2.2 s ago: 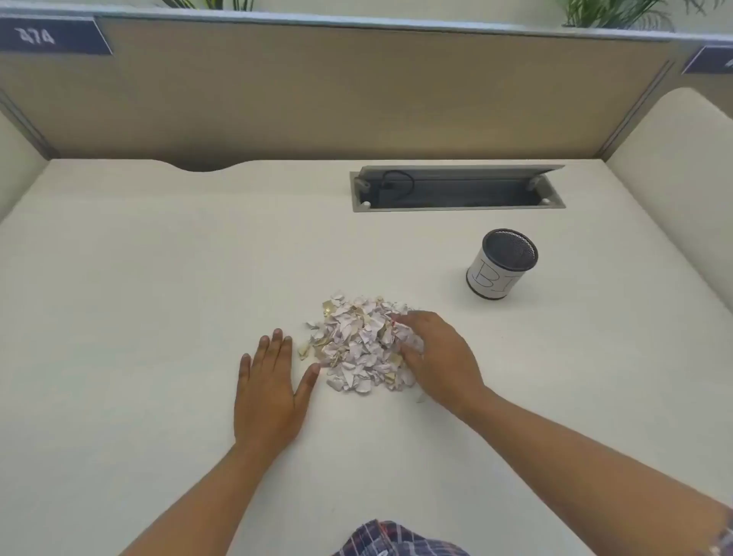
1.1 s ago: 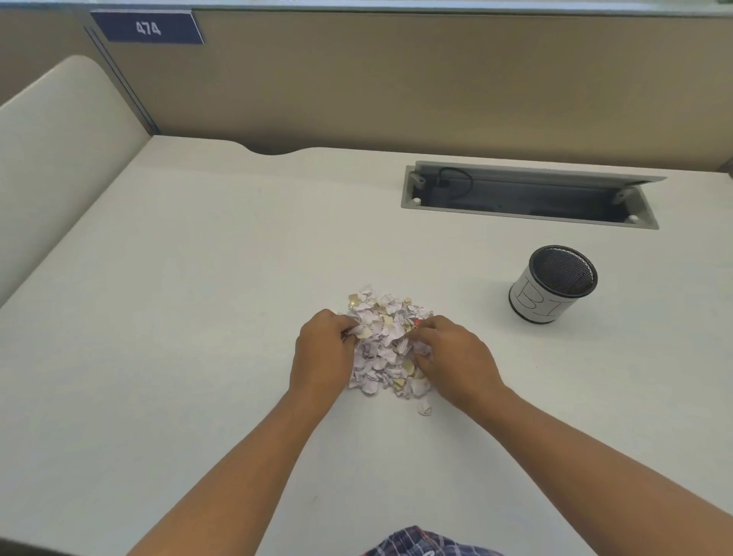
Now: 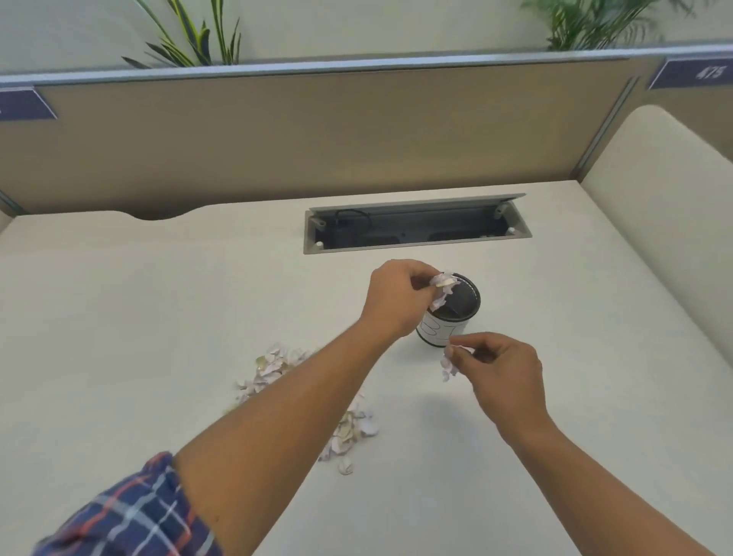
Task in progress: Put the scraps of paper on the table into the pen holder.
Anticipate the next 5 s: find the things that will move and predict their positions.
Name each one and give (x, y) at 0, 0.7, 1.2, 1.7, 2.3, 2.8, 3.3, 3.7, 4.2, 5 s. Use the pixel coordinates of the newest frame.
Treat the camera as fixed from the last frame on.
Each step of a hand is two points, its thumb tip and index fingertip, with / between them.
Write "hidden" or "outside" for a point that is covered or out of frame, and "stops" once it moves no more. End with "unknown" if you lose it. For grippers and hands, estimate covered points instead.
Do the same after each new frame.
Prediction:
bunch of paper scraps: (442, 288) (442, 306) (442, 306) hidden hidden hidden hidden hidden hidden hidden
bunch of paper scraps: (449, 365) (473, 283) (454, 309) hidden hidden hidden hidden hidden hidden hidden
bunch of paper scraps: hidden hidden hidden hidden (342, 429) (362, 423) (363, 433) (373, 429) (425, 424) (474, 306)
bunch of paper scraps: hidden hidden hidden hidden hidden (253, 422) (264, 427) (272, 399) (425, 296) (442, 305)
left hand: (443, 287)/(442, 281) (443, 291)/(440, 266) (404, 319)/(398, 303) (283, 407)/(269, 376) (240, 429)/(229, 402) (262, 458)/(261, 395) (251, 433)/(258, 425) (266, 402)/(268, 400) (418, 298)/(416, 298) (432, 300)/(432, 269)
right hand: (449, 346)/(451, 341) (470, 268)/(471, 260) (466, 272)/(457, 261) (366, 436)/(362, 392) (347, 431)/(339, 431) (369, 422)/(355, 422) (368, 434)/(354, 433) (370, 423)/(360, 424) (424, 418)/(414, 418) (471, 297)/(466, 292)

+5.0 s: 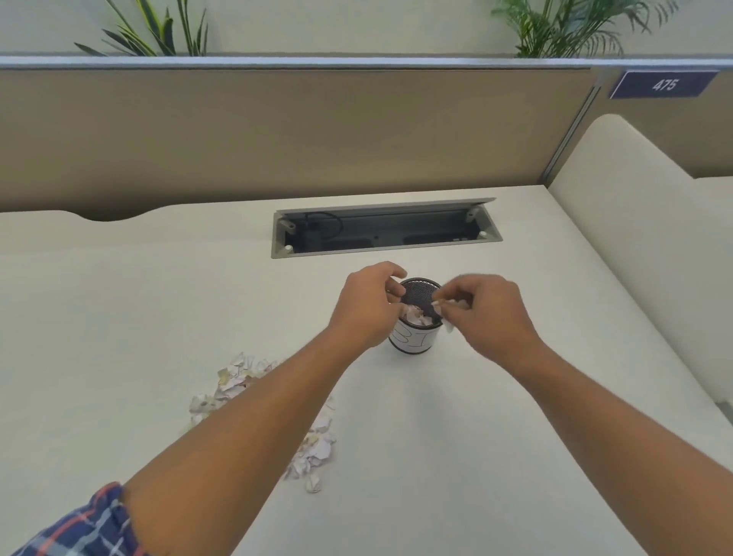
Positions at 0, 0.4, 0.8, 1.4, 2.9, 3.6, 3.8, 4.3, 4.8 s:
bunch of paper scraps: (444, 314) (420, 317) hidden hidden hidden hidden hidden hidden hidden
bunch of paper scraps: hidden hidden hidden hidden (209, 413) (259, 374) (318, 343) (420, 316) hidden
red and white paper scraps: hidden hidden hidden hidden (300, 393) (325, 386) (353, 373) (443, 319) (421, 293)
left hand: (402, 308)/(402, 275) (372, 316)/(372, 290) (362, 304)/(369, 291) (388, 297)/(380, 296) (216, 407)/(212, 406) (263, 371)/(259, 371) (318, 340)/(315, 332) (419, 291)/(413, 268) (385, 310)/(393, 296)
right hand: (441, 305)/(435, 300) (420, 282)/(412, 275) (435, 265)/(430, 265) (465, 307)/(461, 306) (297, 393)/(291, 384) (323, 384)/(330, 384) (351, 374)/(359, 375) (440, 319)/(452, 323) (438, 290)/(429, 287)

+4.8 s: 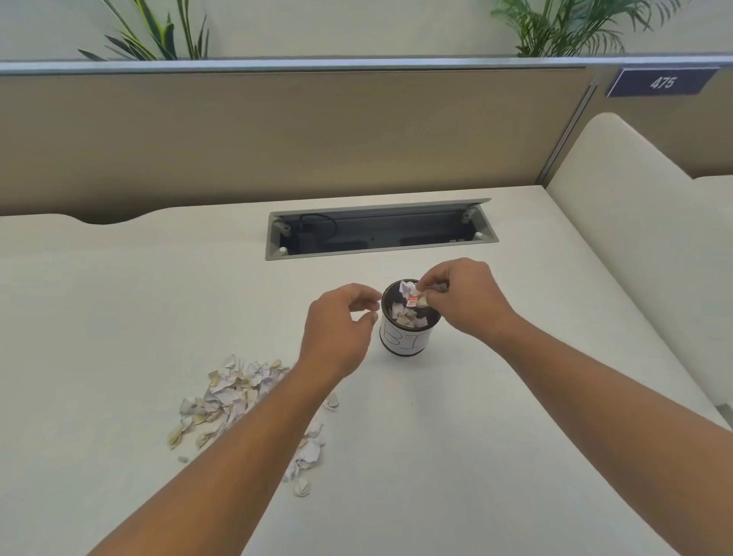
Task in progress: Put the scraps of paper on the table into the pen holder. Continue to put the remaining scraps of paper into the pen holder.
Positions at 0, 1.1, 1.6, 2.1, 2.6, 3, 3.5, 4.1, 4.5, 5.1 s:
bunch of paper scraps: hidden hidden hidden (192, 399) (225, 384) (240, 359) (412, 299) (398, 312) (398, 312) hidden
bunch of paper scraps: hidden hidden (261, 419) (276, 411) (288, 406) (305, 401) (394, 398) (429, 303) (411, 314) hidden
left hand: (373, 312)/(381, 297) (222, 413)/(218, 399) (186, 460)/(178, 435) (196, 406)/(198, 379) (209, 393)/(222, 386) (236, 355)/(235, 353) (408, 290)/(407, 286) (386, 311)/(392, 289) (333, 342)/(335, 318) (229, 415)/(224, 402)
right hand: (427, 291)/(418, 288) (356, 356)/(348, 346) (270, 428)/(251, 398) (281, 408)/(272, 408) (288, 410)/(285, 409) (316, 405)/(306, 402) (402, 405)/(395, 403) (433, 304)/(429, 299) (432, 304)/(410, 291) (306, 416)/(300, 398)

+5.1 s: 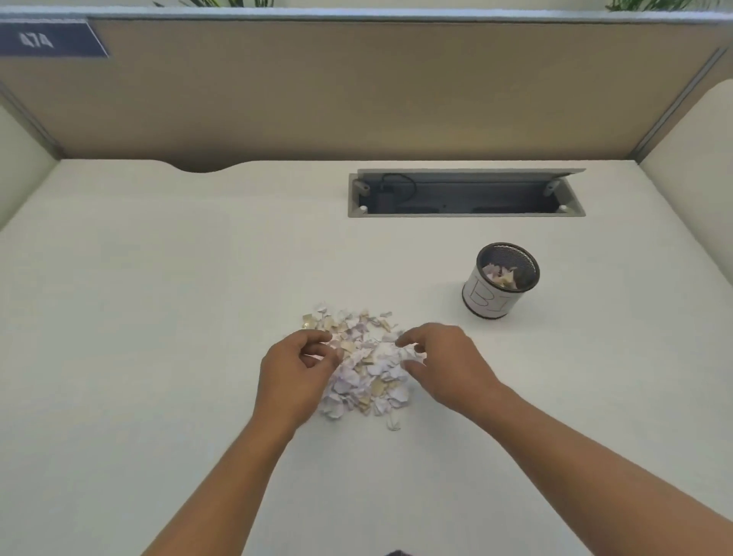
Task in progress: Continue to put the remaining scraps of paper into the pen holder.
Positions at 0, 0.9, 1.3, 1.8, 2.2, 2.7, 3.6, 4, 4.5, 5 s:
bunch of paper scraps: hidden (322, 369) (340, 370) (351, 358) (429, 298) (523, 270) (495, 269) hidden hidden hidden
bunch of paper scraps: (410, 353) (394, 363) (402, 362) (411, 364) (448, 363) (531, 357) (508, 267) (503, 266) (500, 269) (498, 272)
left hand: (339, 349)/(333, 338) (332, 377)/(330, 350) (333, 372)/(340, 356) (337, 355)/(346, 353) (421, 295)/(426, 294) (497, 266)/(515, 262) (441, 286)/(469, 263) (423, 310)/(439, 287) (377, 338)/(385, 317) (304, 390)/(306, 368)
right hand: (404, 360)/(396, 343) (408, 365)/(387, 359) (430, 361)/(399, 354) (429, 368)/(406, 359) (465, 368)/(448, 358) (544, 360)/(536, 351) (526, 267)/(501, 251) (524, 254)/(507, 256) (496, 290)/(481, 289) (389, 434)/(404, 352)

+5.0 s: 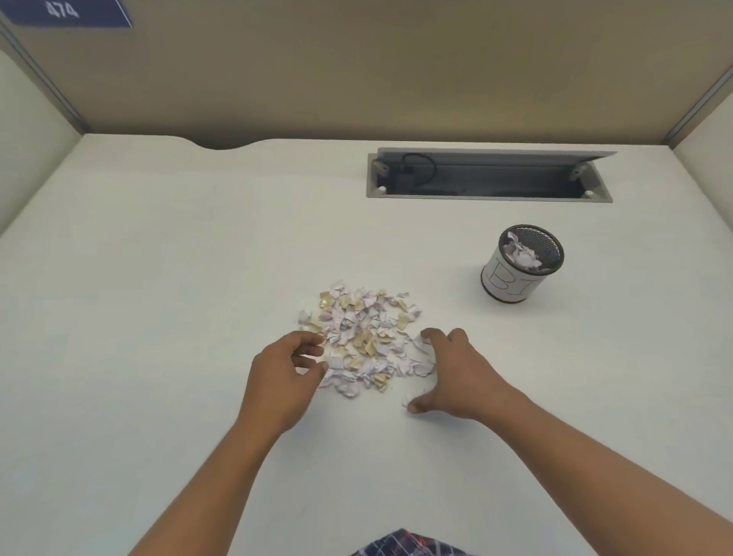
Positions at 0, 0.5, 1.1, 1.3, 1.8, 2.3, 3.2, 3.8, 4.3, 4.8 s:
bunch of paper scraps: hidden (327, 372) (345, 364) (340, 365) (328, 358) (363, 339) (533, 251) (524, 251) hidden hidden
bunch of paper scraps: (421, 359) (403, 355) (389, 353) (379, 352) (371, 352) (404, 344) (572, 318) (541, 249) (516, 256) (516, 254)
left hand: (323, 363)/(325, 341) (339, 382)/(325, 346) (334, 365)/(349, 352) (323, 366)/(343, 356) (319, 358)/(334, 342) (346, 340)/(366, 335) (525, 249)/(531, 221) (458, 265)/(455, 243) (317, 316)/(293, 308) (317, 321)/(297, 313)
right hand: (405, 409)/(421, 331) (406, 357)/(398, 346) (384, 363)/(379, 329) (375, 361)/(364, 329) (390, 358)/(373, 357) (407, 345)/(404, 341) (576, 313)/(576, 307) (555, 228)/(535, 233) (519, 247)/(517, 241) (527, 244)/(516, 245)

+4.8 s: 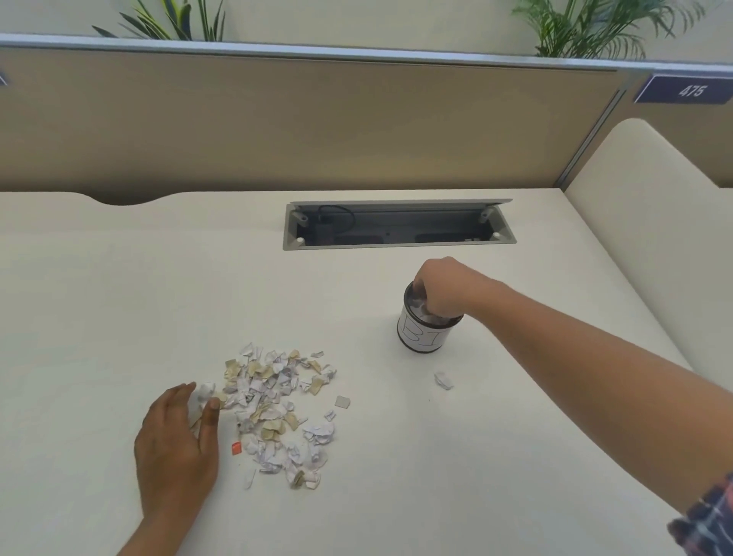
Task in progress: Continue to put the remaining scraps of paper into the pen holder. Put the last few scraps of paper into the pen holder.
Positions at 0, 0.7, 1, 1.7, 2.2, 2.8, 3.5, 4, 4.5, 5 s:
bunch of paper scraps: hidden hidden hidden hidden (232, 387) (258, 376) (349, 322) (441, 305) (429, 309) (429, 309)
bunch of paper scraps: (318, 431) (318, 431) (318, 431) (307, 445) (316, 444) (318, 439) (352, 446) (420, 431) (449, 350) (437, 297)
left hand: (212, 402)/(196, 389) (208, 405)/(201, 396) (207, 406)/(200, 397) (207, 410)/(196, 398) (232, 392)/(228, 369) (245, 381)/(255, 374) (333, 320)/(346, 319) (423, 299)/(448, 292) (422, 293)/(439, 263) (271, 360)/(255, 344)
right hand: (431, 298)/(423, 298) (435, 377)/(437, 359) (419, 394)/(402, 391) (288, 471)/(298, 423) (333, 450)/(321, 455) (322, 436)/(316, 447) (359, 441)/(349, 441) (428, 428)/(420, 431) (456, 355)/(451, 353) (452, 287)/(430, 286)

